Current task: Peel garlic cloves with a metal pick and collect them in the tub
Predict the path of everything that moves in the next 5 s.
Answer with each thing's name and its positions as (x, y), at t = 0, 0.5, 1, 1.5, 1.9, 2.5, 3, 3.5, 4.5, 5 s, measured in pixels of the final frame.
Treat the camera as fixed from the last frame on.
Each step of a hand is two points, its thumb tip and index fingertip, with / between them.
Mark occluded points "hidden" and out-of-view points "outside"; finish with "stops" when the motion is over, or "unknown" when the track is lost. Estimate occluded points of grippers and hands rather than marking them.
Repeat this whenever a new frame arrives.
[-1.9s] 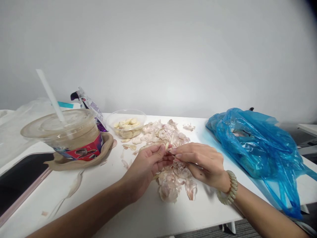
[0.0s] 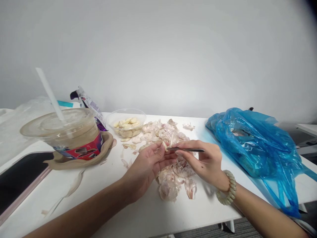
thin metal pick: (186, 149) (188, 148) (188, 148) (185, 148) (190, 151) (189, 152) (191, 154) (190, 155) (191, 155) (193, 157)
left hand: (168, 145)/(174, 148) (169, 146)/(174, 148) (167, 146)/(175, 149) (166, 144)/(174, 148) (166, 145)/(173, 148) (168, 145)/(175, 150) (170, 148)/(175, 154) stops
right hand: (180, 153)/(178, 148) (180, 151)/(180, 149) (182, 151)/(180, 148) (185, 149)/(176, 147) (184, 153)/(180, 149) (183, 155)/(179, 153) (185, 154)/(181, 155) (185, 155)/(180, 155) (185, 155)/(180, 156) (188, 155)/(180, 158)

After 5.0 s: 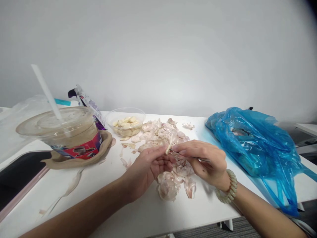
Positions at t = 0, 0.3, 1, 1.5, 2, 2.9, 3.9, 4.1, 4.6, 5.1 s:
thin metal pick: (193, 157) (194, 156) (194, 150) (191, 150) (192, 153) (195, 149) (194, 148) (192, 149) (193, 149) (194, 147)
left hand: (169, 148)/(174, 154) (169, 147)/(174, 155) (169, 147)/(177, 152) (168, 146)/(171, 154) (168, 148)/(169, 157) (169, 148)/(174, 153) (170, 147)/(177, 151) (171, 147)/(178, 151) (172, 150)/(173, 145) (172, 151)/(174, 147)
right hand: (188, 154)/(180, 158) (188, 154)/(182, 156) (184, 153)/(183, 150) (183, 153)/(181, 151) (184, 155)/(181, 156) (187, 151)/(186, 149) (185, 152)/(184, 148) (183, 154)/(181, 150) (184, 153)/(185, 148) (187, 150)/(186, 149)

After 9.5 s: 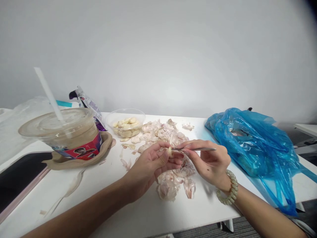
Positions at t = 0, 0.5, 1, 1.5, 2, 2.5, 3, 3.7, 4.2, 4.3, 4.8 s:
garlic clove: (170, 151) (170, 151) (167, 149) (167, 150) (165, 146) stops
thin metal pick: (195, 149) (196, 147) (191, 147) (187, 148) (187, 146) (191, 146) (191, 148) (191, 152) (193, 152) (192, 152) (191, 149)
left hand: (172, 152)/(172, 148) (172, 151)/(177, 149) (167, 145)/(171, 156) (169, 146)/(171, 159) (169, 146)/(171, 144) (169, 148)/(171, 143) (169, 150)/(171, 144) (169, 149)/(170, 143) stops
right hand: (185, 153)/(185, 151) (187, 149)/(187, 147) (185, 150)/(181, 148) (182, 151)/(177, 149) (181, 150)/(178, 148) (185, 149)/(183, 147) (185, 151)/(182, 149) (187, 152)/(180, 154) (186, 153)/(182, 154) (186, 154)/(182, 154) (185, 152)/(182, 150)

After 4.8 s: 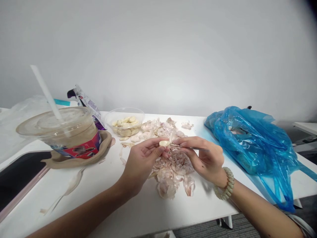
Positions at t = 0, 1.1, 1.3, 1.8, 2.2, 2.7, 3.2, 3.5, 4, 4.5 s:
garlic clove: (164, 143) (164, 144) (165, 144) (166, 146) (167, 146) (167, 146) (167, 148) (167, 147) (168, 149) (168, 150)
thin metal pick: (190, 147) (192, 150) (192, 148) (193, 149) (193, 156) (194, 154) (193, 150) stops
left hand: (168, 146)/(167, 140) (167, 146)/(166, 140) (168, 148)/(167, 141) (169, 152)/(169, 143) (169, 152)/(169, 143) (170, 151)/(169, 142) (170, 152)/(169, 145) (171, 153)/(169, 145) (171, 154)/(172, 147) (171, 154)/(173, 149)
right hand: (184, 150)/(181, 148) (184, 152)/(181, 151) (183, 151)/(182, 149) (183, 152)/(181, 150) (185, 154)/(179, 156) (184, 153)/(181, 154) (184, 154)/(182, 151) stops

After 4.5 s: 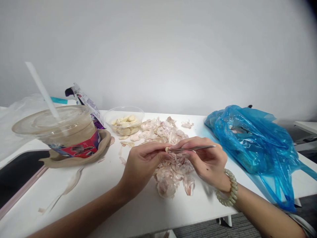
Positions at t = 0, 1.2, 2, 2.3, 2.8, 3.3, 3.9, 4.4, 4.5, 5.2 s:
garlic clove: (167, 149) (167, 149) (164, 143) (162, 141) (164, 143) (166, 147) stops
thin metal pick: (193, 148) (195, 150) (195, 146) (198, 142) (196, 144) (194, 147) (195, 150) stops
left hand: (171, 153)/(172, 148) (169, 152)/(170, 147) (167, 145)/(167, 139) (163, 142)/(165, 138) (166, 143)/(169, 139) (170, 151)/(170, 144) stops
right hand: (185, 153)/(184, 149) (183, 154)/(184, 152) (185, 149)/(187, 148) (189, 144)/(191, 143) (187, 147)/(188, 144) (185, 151)/(185, 146) (184, 154)/(184, 152) (184, 154)/(184, 152) (184, 155)/(184, 152) (185, 153)/(184, 152)

